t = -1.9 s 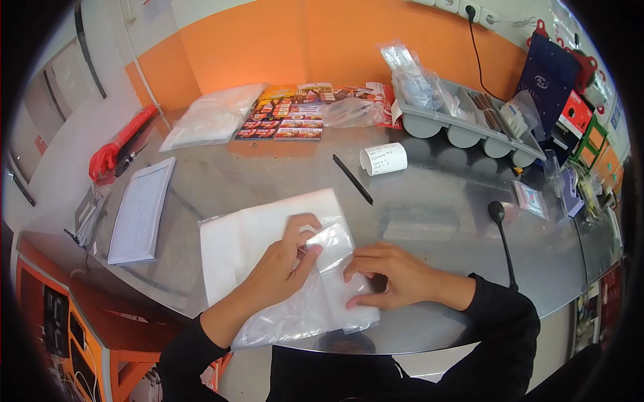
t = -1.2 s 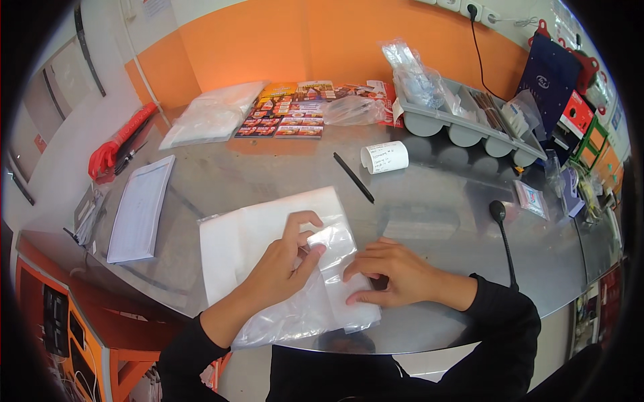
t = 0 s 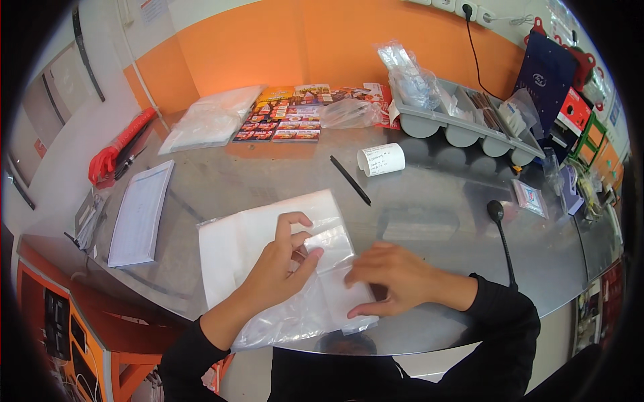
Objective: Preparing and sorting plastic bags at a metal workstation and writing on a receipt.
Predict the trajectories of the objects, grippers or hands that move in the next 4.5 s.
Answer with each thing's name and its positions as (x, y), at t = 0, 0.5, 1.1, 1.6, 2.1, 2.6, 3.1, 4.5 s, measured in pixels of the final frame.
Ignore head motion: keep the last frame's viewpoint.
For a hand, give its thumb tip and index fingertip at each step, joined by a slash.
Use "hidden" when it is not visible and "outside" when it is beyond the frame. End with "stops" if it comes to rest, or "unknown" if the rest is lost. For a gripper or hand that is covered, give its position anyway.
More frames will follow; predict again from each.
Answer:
left hand: (318, 253)/(316, 241) (329, 269)/(327, 255) (315, 284)/(326, 272) (309, 247)/(310, 236) (307, 273)/(320, 263) (305, 274)/(318, 270) (301, 257)/(304, 249) (303, 256)/(315, 254)
right hand: (354, 291)/(356, 280) (354, 257)/(354, 251) (347, 290)/(346, 289) (344, 307)/(346, 286) (337, 268)/(335, 270) (339, 288)/(339, 282) (338, 301)/(338, 287) (340, 301)/(342, 284)

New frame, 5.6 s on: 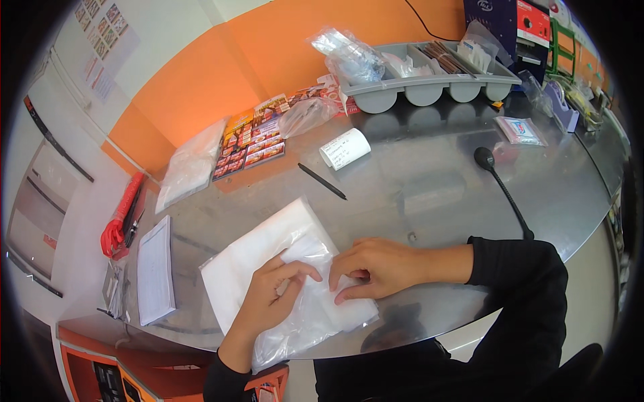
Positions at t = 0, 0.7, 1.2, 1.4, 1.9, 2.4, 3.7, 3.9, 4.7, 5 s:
left hand: (303, 283)/(310, 275) (299, 263)/(294, 255) (309, 277)/(311, 261) (304, 267)/(299, 260) (309, 278)/(319, 263) (307, 265)/(304, 260) (315, 287)/(322, 268) (311, 268)/(310, 258) (310, 263)/(307, 252) (302, 269)/(311, 260)
right hand: (343, 303)/(338, 289) (347, 299)/(340, 279) (332, 261)/(332, 260) (347, 302)/(343, 285) (332, 267)/(333, 266) (349, 299)/(343, 284) (338, 277)/(331, 272) (347, 289)/(338, 271) (350, 290)/(346, 274) (344, 293)/(344, 285)

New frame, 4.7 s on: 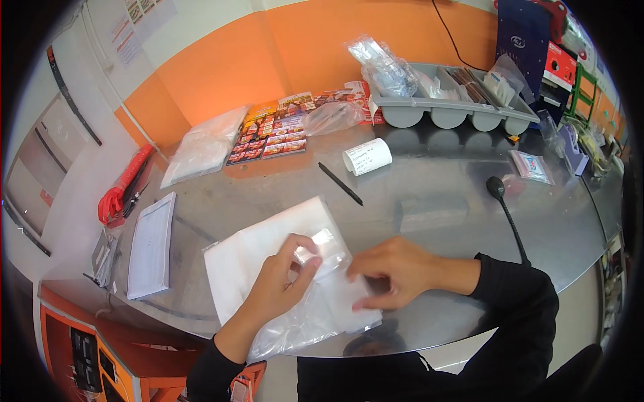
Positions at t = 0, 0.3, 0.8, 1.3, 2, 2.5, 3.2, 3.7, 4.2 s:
left hand: (317, 263)/(316, 251) (309, 267)/(319, 259) (316, 260)/(315, 259) (321, 273)/(326, 263) (319, 295)/(330, 265) (315, 298)/(329, 264) (307, 256)/(308, 249) (328, 277)/(322, 265) (322, 270)/(324, 259)
right hand: (354, 294)/(352, 278) (347, 296)/(347, 289) (351, 278)/(346, 267) (341, 278)/(339, 275) (346, 283)/(345, 277) (351, 293)/(345, 283) (348, 301)/(342, 281) (343, 257)/(347, 260) (351, 295)/(349, 282)

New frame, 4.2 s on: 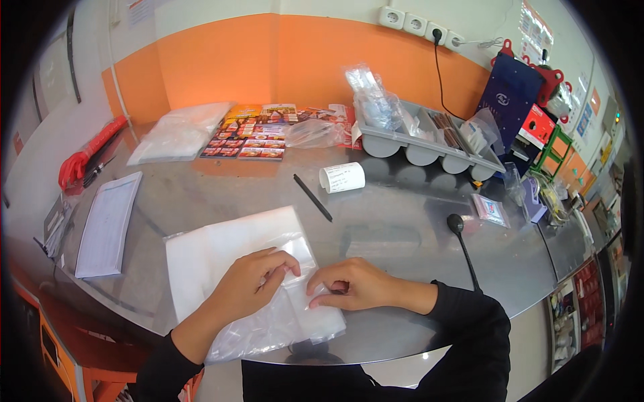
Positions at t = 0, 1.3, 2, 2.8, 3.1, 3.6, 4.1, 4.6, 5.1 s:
left hand: (289, 277)/(292, 266) (290, 274)/(286, 258) (291, 285)/(293, 271) (293, 280)/(290, 269) (284, 272)/(289, 271) (286, 295)/(299, 275) (288, 274)/(291, 258) (284, 267)/(283, 255) (297, 293)/(300, 276)
right hand: (315, 305)/(314, 292) (326, 285)/(322, 278) (323, 261)/(322, 266) (327, 267)/(321, 265) (325, 316)/(310, 293) (316, 293)/(309, 285) (320, 305)/(312, 290) (324, 300)/(319, 285) (318, 277)/(318, 276)

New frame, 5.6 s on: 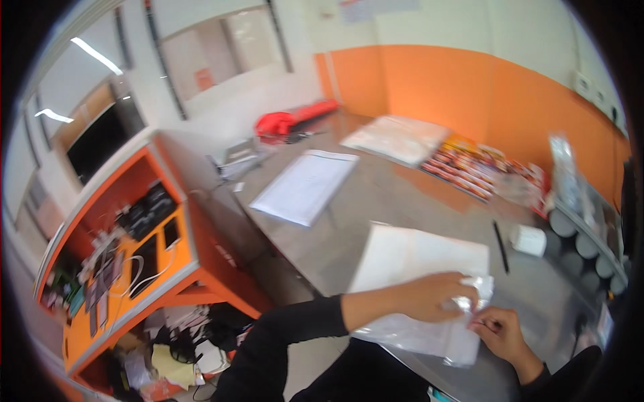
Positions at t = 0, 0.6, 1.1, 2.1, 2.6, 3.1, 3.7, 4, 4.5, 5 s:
left hand: (457, 314)/(468, 305) (463, 288)/(468, 283) (446, 312)/(461, 304) (455, 299)/(462, 286) (451, 288)/(443, 290) (451, 307)/(462, 296) (445, 310)/(463, 304) (453, 301)/(460, 290) (453, 311)/(459, 304) (452, 301)/(457, 296)
right hand: (470, 326)/(473, 323) (463, 338)/(472, 321) (462, 328)/(461, 322) (462, 339)/(470, 322) (456, 337)/(456, 325) (474, 312)/(470, 309) (463, 325)/(459, 325) (482, 314)/(483, 307) (465, 320)/(466, 322) (458, 339)/(465, 333)

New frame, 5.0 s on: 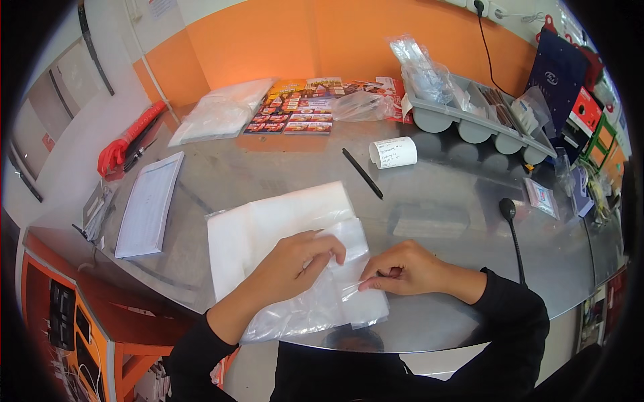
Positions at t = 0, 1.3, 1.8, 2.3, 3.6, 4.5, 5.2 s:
left hand: (331, 259)/(334, 251) (339, 258)/(339, 243) (339, 271)/(346, 254) (331, 248)/(331, 239) (335, 274)/(347, 255) (337, 269)/(342, 258) (341, 265)/(347, 253)
right hand: (364, 292)/(370, 281) (372, 274)/(375, 262) (366, 267)/(365, 268) (363, 290)/(366, 282) (362, 290)/(361, 280) (363, 272)/(361, 267) (364, 269)/(359, 265)

